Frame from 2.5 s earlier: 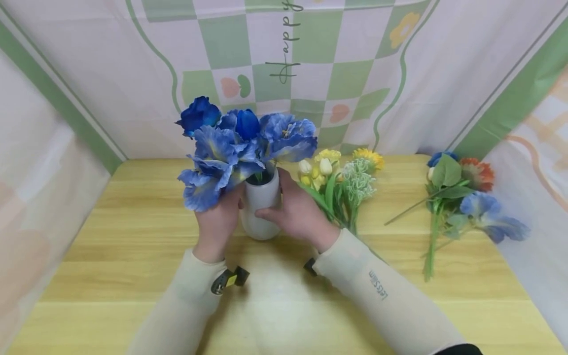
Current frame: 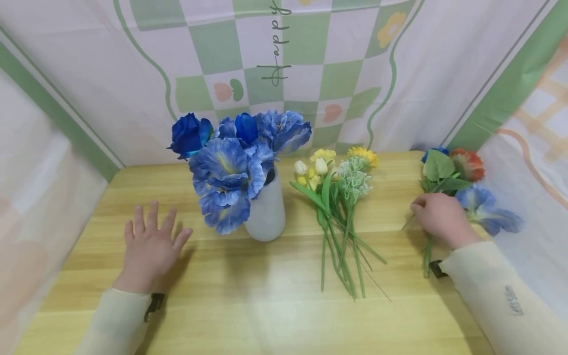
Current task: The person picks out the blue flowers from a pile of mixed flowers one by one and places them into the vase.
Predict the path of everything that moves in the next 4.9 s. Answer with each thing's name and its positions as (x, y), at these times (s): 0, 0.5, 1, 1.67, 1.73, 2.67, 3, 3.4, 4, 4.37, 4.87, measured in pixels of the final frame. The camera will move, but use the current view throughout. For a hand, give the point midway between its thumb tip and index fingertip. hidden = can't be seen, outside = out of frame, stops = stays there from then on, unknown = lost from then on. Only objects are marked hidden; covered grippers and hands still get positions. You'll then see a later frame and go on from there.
red-orange flower with leaves: (462, 168) (442, 129) (379, 127) (342, 162) stops
white tulip: (424, 173) (424, 173) (424, 173) (424, 173) (424, 173) (421, 151) (420, 144) (374, 132) (364, 155) stops
left hand: (192, 218) (194, 220) (194, 223) (194, 227) stops
right hand: (424, 206) (442, 191) (396, 199) (364, 226) (371, 224) unknown

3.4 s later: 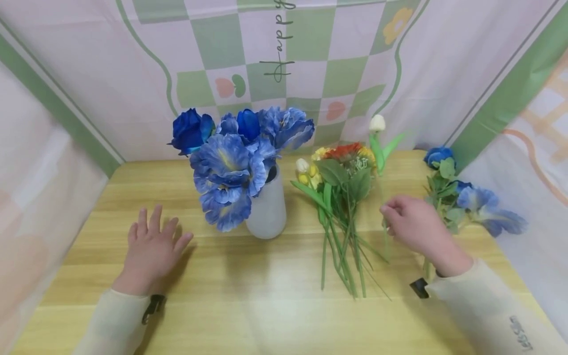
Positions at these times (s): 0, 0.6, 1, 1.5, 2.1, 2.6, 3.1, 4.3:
white tulip: (378, 130) (366, 154) stops
large light blue rose: (439, 157) (439, 157) (439, 157) (432, 152) (424, 147) (469, 81) (481, 20) (268, 39)
right hand: (393, 209) (378, 231) (397, 223) unknown

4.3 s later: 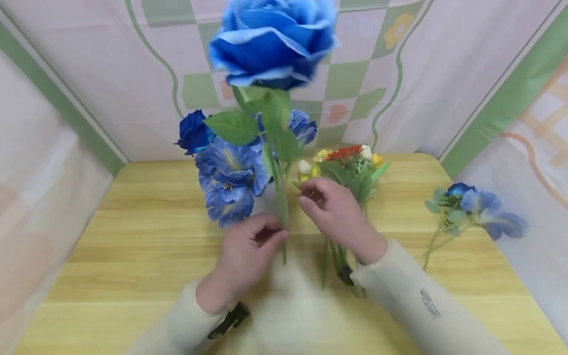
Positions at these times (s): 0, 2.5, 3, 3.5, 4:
large light blue rose: (273, 44) hidden (283, 152) (257, 143) (256, 144)
right hand: (308, 194) (281, 190) (274, 193) (277, 183) (277, 183)

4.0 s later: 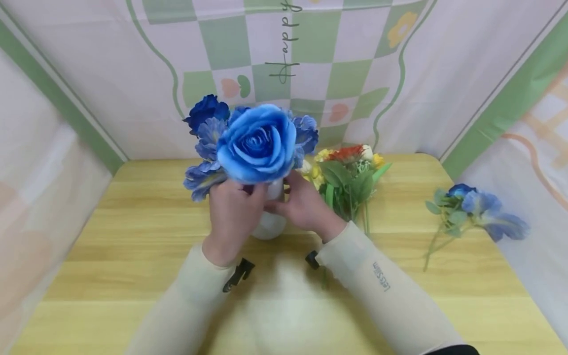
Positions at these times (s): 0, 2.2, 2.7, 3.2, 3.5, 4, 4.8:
large light blue rose: (257, 144) (233, 151) stops
small dark blue rose: (461, 190) (461, 192) (444, 183) (418, 170) (400, 161) (404, 126) (328, 199)
left hand: (271, 183) (194, 225) (197, 227) (199, 232) (203, 233) (210, 230) (279, 259)
right hand: (278, 183) (449, 249) (455, 244) unknown

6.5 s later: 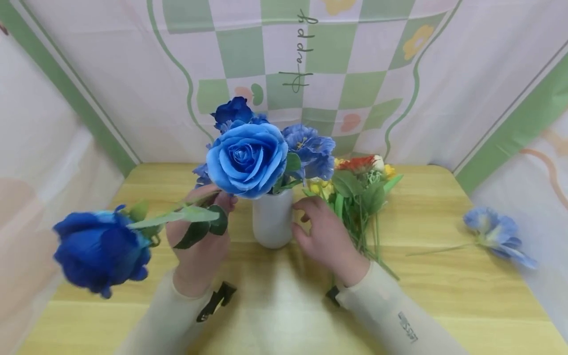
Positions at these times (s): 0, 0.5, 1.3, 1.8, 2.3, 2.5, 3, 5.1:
small dark blue rose: (105, 249) (200, 204) (200, 223) (223, 194) (229, 194) (231, 196) hidden (217, 193)
left hand: (234, 195) (258, 205) (255, 204) (259, 176) (258, 197) (256, 194) (254, 192) (214, 218)
right hand: (306, 216) (306, 215) (297, 202) (295, 197) (293, 194) stops

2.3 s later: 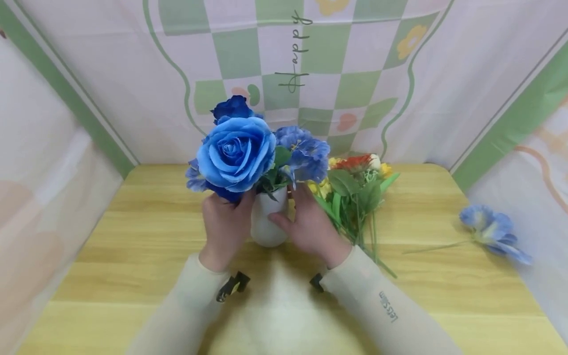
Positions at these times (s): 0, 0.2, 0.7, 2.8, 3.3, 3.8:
small dark blue rose: (226, 194) (228, 196) hidden (214, 194) stops
blue iris: (492, 232) (492, 232) (492, 232) hidden (458, 184) (465, 167)
left hand: (255, 196) (253, 194) (251, 192) (212, 218) (225, 225) (258, 253)

